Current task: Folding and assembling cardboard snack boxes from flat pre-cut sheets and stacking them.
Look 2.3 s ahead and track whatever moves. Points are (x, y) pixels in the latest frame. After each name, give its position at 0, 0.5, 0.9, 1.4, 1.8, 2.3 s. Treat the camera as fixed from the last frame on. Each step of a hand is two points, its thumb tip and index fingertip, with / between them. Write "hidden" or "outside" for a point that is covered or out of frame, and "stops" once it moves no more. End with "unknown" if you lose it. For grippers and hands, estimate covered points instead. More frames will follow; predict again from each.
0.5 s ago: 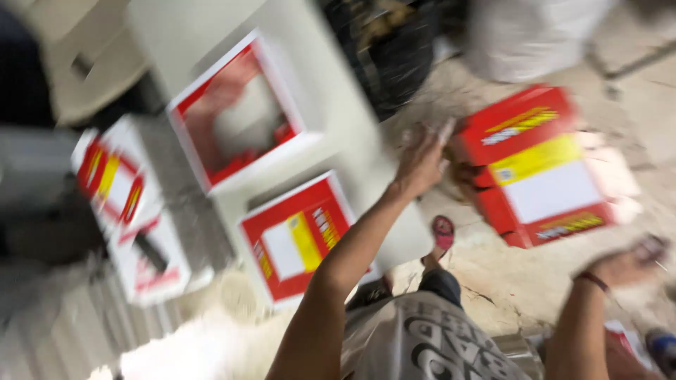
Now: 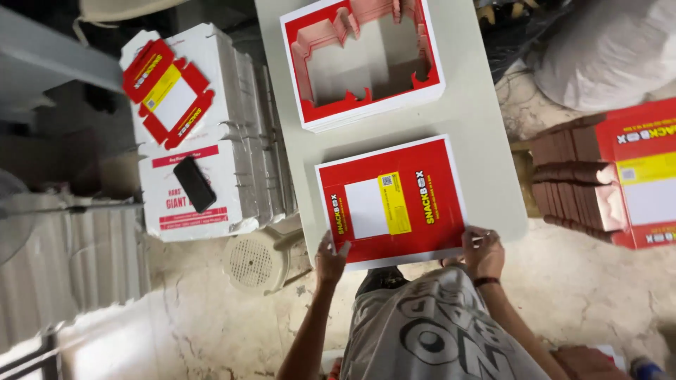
red printed snack box sheets with white border: (392, 204) (372, 209) (372, 208) stops
left hand: (353, 241)/(331, 229) (342, 250)/(335, 237) (343, 252)/(338, 239) (343, 249)/(338, 236) (340, 249)/(334, 235) (332, 242)/(322, 228)

